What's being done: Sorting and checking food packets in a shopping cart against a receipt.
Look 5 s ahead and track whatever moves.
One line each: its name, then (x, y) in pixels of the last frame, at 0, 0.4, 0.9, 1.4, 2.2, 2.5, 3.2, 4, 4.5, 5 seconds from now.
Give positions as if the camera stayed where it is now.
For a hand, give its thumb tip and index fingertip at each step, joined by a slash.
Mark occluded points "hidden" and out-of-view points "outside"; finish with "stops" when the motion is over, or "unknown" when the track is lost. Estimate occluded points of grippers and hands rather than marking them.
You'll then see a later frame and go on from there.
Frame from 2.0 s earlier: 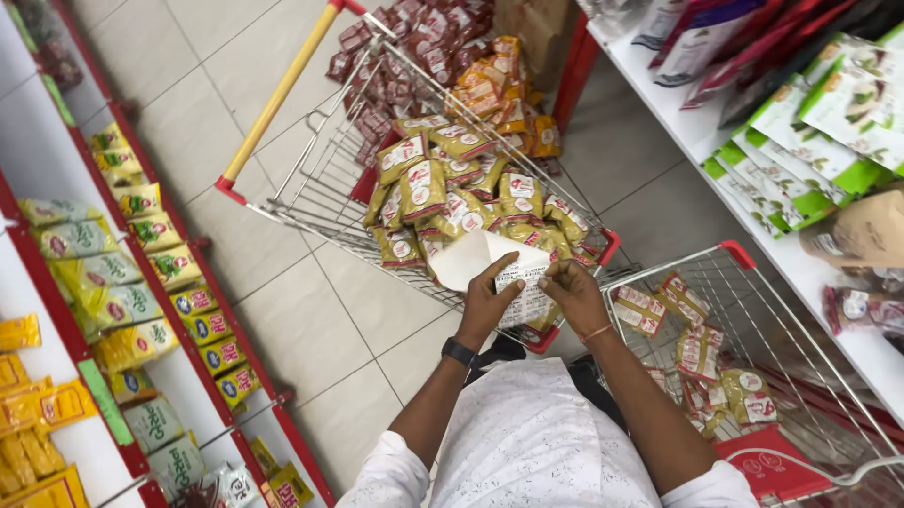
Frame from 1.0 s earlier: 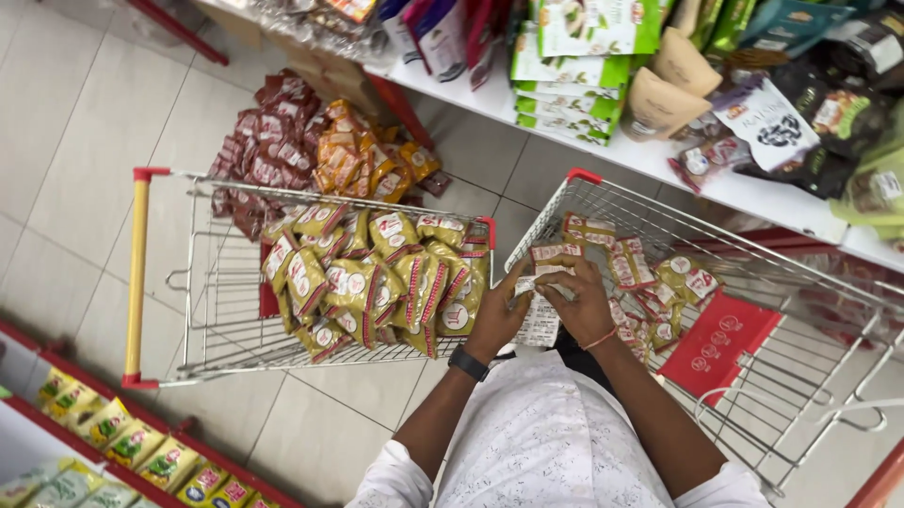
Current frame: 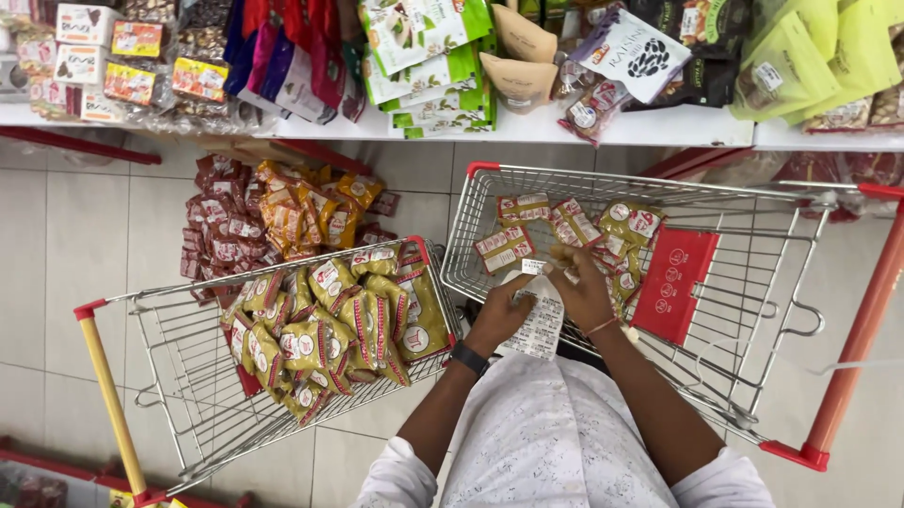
white printed label sheet: (537, 317) (549, 295) (553, 267) (544, 244) (539, 245) (540, 253) (534, 255) (524, 259) hidden hidden
gold food packet: (575, 226) (575, 226) (575, 226) (573, 197) (575, 221) (572, 243) (565, 253) (570, 273) stops
small white sticker: (533, 267) (553, 257) (564, 219) (572, 191) (612, 194) (620, 213) (627, 198) (624, 190) (623, 185) (591, 192)
left hand: (533, 299)/(540, 277) (553, 285)/(557, 265) (549, 264)/(550, 249) (545, 258)/(540, 244) (549, 258)/(539, 243) (555, 251)/(556, 256) (558, 259)/(566, 261) (563, 268)/(564, 260) (565, 270)/(553, 271) (574, 280)/(558, 272)
right hand: (546, 269)/(553, 252) (566, 260)/(561, 254) (595, 246)/(605, 216) (579, 221)/(575, 192) (590, 230)/(614, 197) (589, 245)/(620, 220) (565, 249)/(630, 208) (570, 252)/(619, 201) (580, 244)/(625, 192) (574, 250)/(597, 195)

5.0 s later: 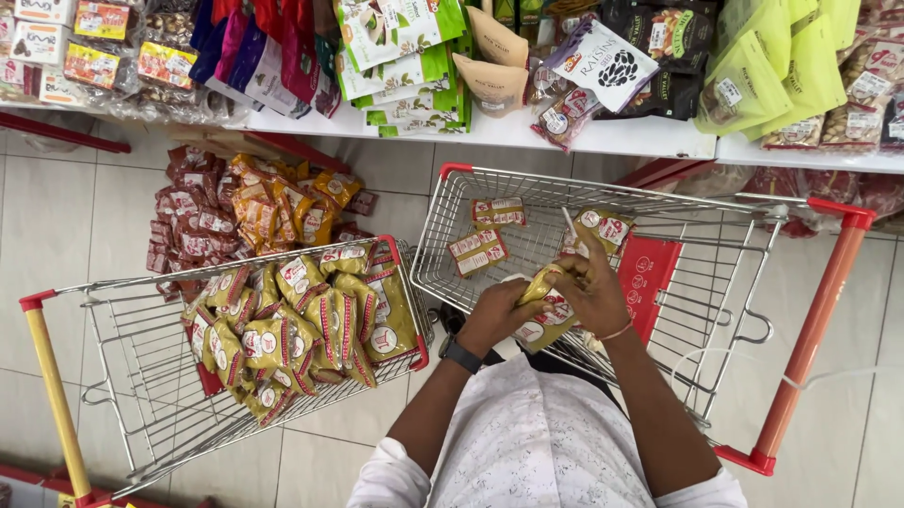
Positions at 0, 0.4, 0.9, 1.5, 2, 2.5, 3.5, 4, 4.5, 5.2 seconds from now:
white printed label sheet: hidden hidden (529, 338) (496, 281) (526, 337) (516, 347) (410, 365) (329, 364) (299, 377) (286, 358)
gold food packet: (545, 301) (555, 303) (544, 278) (543, 276) (542, 278) (524, 283) (408, 303) (325, 327) (283, 268) (283, 268)
small white sticker: (569, 223) (573, 238) (577, 259) (550, 288) (546, 286) hidden hidden hidden hidden hidden
left hand: (549, 310)/(533, 299) (558, 333)/(542, 302) (537, 292)/(541, 287) (525, 280)/(526, 287) (518, 282)/(527, 292) (510, 287)/(519, 288) (373, 326)/(386, 325) (302, 355)/(292, 348) (286, 360)/(278, 358) (301, 353)/(287, 339)
right hand: (550, 280)/(575, 226) (564, 261)/(600, 220) (573, 279)/(581, 256) (539, 290)/(550, 288) (539, 283)/(571, 267) (538, 285)/(551, 270) (408, 316)/(407, 292) (324, 328)/(307, 313) (299, 343)/(283, 327) (309, 332)/(308, 324)

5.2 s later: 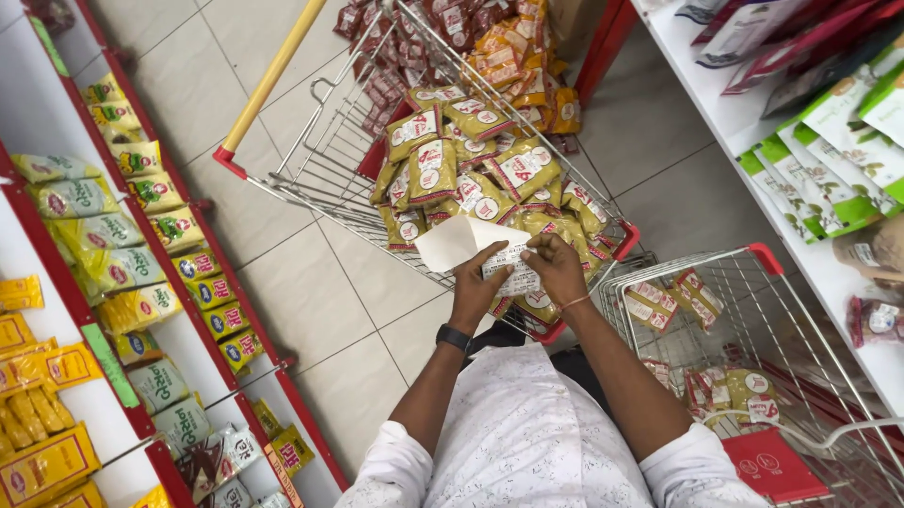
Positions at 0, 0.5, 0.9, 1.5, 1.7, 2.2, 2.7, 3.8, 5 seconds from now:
white printed label sheet: (487, 254) (512, 265) (570, 298) (664, 369) (682, 382) (705, 389) (701, 360) (706, 343) (730, 382)
gold food packet: hidden hidden hidden hidden hidden (683, 364) (683, 364) (696, 354) (756, 438)
small white sticker: hidden hidden (617, 289) (720, 342) (743, 357) (731, 379) hidden hidden (869, 486)
left hand: (512, 270)/(507, 244) (560, 277)/(556, 247) (611, 304)/(614, 267) (667, 355)/(680, 332) (681, 364)/(696, 342) (717, 386)/(746, 380) (712, 368)/(726, 356) (715, 357)/(728, 339) (733, 435)/(734, 422)
right hand: (523, 254)/(528, 246) (567, 282)/(571, 268) (625, 304)/(629, 296) (714, 349)/(720, 346) (733, 368)/(742, 362) (736, 382)/(728, 380) (720, 388)/(727, 386) (695, 374)/(728, 363) (779, 462)/(867, 486)

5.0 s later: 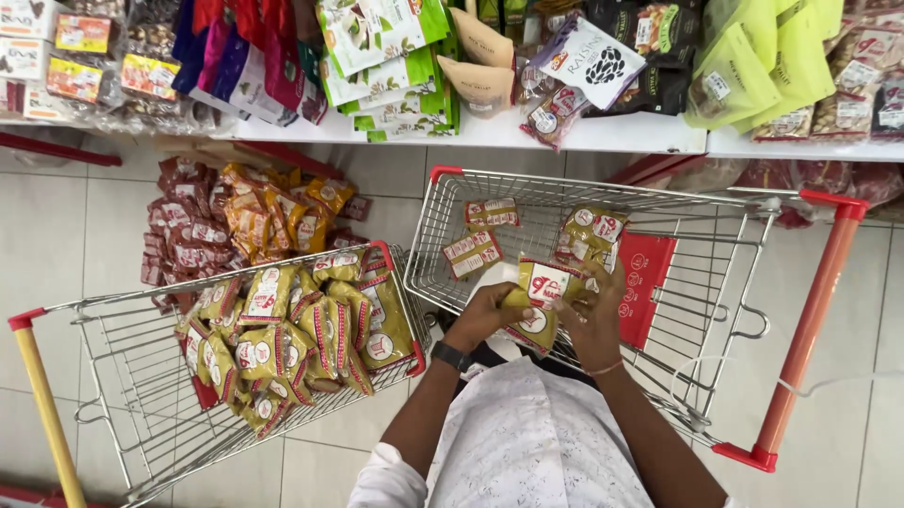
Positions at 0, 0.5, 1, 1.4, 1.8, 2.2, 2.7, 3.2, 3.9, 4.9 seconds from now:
white printed label sheet: (496, 282) (507, 291) (503, 291) (500, 290) hidden hidden hidden (514, 345) (473, 291) (313, 400)
gold food packet: (542, 299) (547, 306) (549, 292) (549, 300) (537, 291) (533, 284) (536, 283) (520, 293) (450, 310) (289, 359)
small white sticker: (612, 257) (611, 250) (603, 254) (595, 258) (589, 262) (546, 294) (544, 293) hidden hidden hidden
left hand: (532, 313)/(533, 300) (538, 325)/(534, 299) (540, 290)/(540, 299) (529, 286)/(533, 305) (514, 277)/(521, 297) (515, 276)/(517, 296) (520, 279)/(521, 296) (493, 283)/(515, 296) (422, 305)/(446, 312) (276, 377)/(278, 370)
right hand: (556, 303)/(614, 257) (559, 291)/(610, 251) (550, 284)/(606, 255) (569, 280)/(606, 248) (567, 291)/(592, 262) (539, 300)/(544, 290) (536, 293)/(566, 279) (537, 291)/(548, 284) (456, 309)/(464, 301) (301, 355)/(296, 337)

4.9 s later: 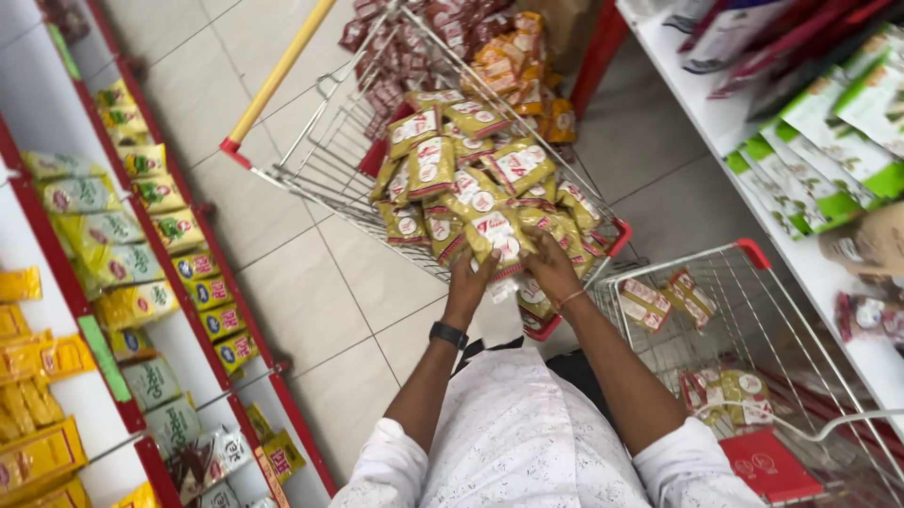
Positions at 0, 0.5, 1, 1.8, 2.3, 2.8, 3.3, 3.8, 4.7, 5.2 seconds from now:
white printed label sheet: (501, 299) (473, 279) (488, 283) (516, 267) (604, 309) (664, 374) (700, 394) (710, 376) (727, 358) (718, 355)
gold food packet: (499, 240) (475, 206) (479, 196) stops
small white sticker: hidden hidden hidden hidden (619, 288) (681, 335) (736, 377) (752, 389) (771, 368) (769, 365)
left hand: (499, 252)/(492, 243) (474, 259)/(455, 247) (491, 272)/(481, 252) (533, 272)/(530, 249) (607, 306)/(614, 259) (668, 359)/(691, 344) (712, 393)/(733, 386) (736, 393)/(755, 386) (740, 375)/(752, 363) (735, 374)/(745, 361)
right hand: (520, 253)/(523, 231) (503, 240)/(494, 223) (502, 259)/(507, 253) (538, 273)/(544, 255) (622, 307)/(627, 296) (713, 350)/(720, 345) (747, 392)/(749, 380) (754, 401)/(753, 396) (749, 393)/(773, 373) (751, 386)/(774, 372)

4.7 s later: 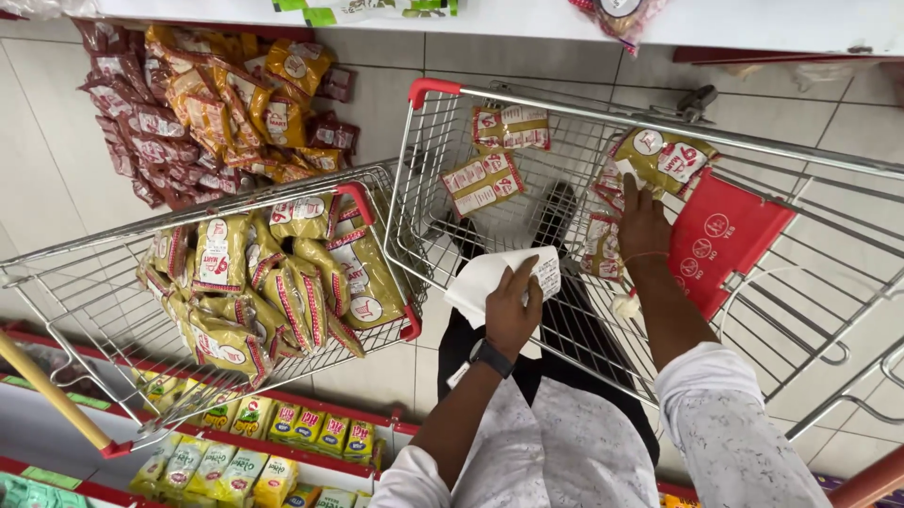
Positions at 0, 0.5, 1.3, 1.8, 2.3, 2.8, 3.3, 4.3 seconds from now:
white printed label sheet: (504, 281) (500, 282) (483, 312) (463, 332) (449, 332) (466, 349) (465, 346) hidden
gold food packet: (621, 193) (616, 191) (575, 289) (534, 367) (507, 369) (530, 379) (518, 406) (520, 377)
small white sticker: (627, 171) (623, 170) (610, 221) (596, 277) (613, 314) (635, 362) hidden hidden
left hand: (534, 279)/(534, 256) (534, 280)/(531, 256) (542, 312)/(511, 266) (532, 359)/(538, 337) (478, 317)/(501, 331) (533, 386)/(522, 357) (522, 386)/(518, 368) (463, 296)/(483, 306)
right hand: (634, 214)/(631, 175) (629, 206)/(632, 173) (587, 318)/(613, 261) (575, 355)/(604, 289) (496, 382)/(559, 333) (539, 381)/(638, 383) (536, 372)/(583, 330) (526, 384)/(575, 322)

